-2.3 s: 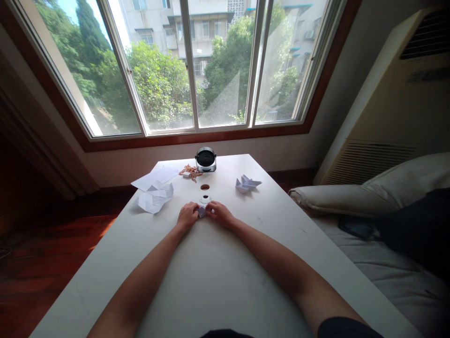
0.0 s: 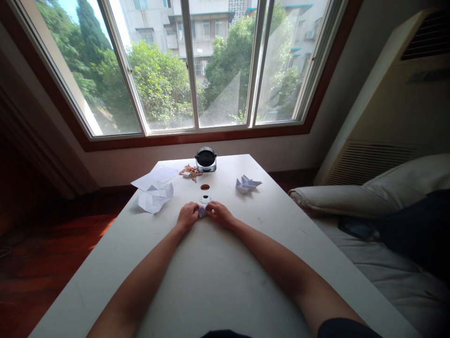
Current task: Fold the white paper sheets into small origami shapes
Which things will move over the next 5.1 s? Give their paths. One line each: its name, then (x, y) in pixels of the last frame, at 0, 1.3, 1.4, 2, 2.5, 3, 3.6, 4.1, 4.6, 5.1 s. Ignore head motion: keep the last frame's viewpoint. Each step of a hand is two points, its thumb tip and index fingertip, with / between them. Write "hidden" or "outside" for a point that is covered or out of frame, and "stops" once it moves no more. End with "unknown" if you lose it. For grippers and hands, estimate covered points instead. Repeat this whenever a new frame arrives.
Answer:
right hand: (208, 213)/(207, 212) (212, 202)/(214, 203) (212, 203)/(213, 201) (209, 207)/(211, 207) (207, 212)/(209, 213) (207, 208)/(209, 212) (208, 208)/(210, 212) (208, 208)/(210, 212) (206, 211)/(210, 215) (206, 213)/(209, 214)

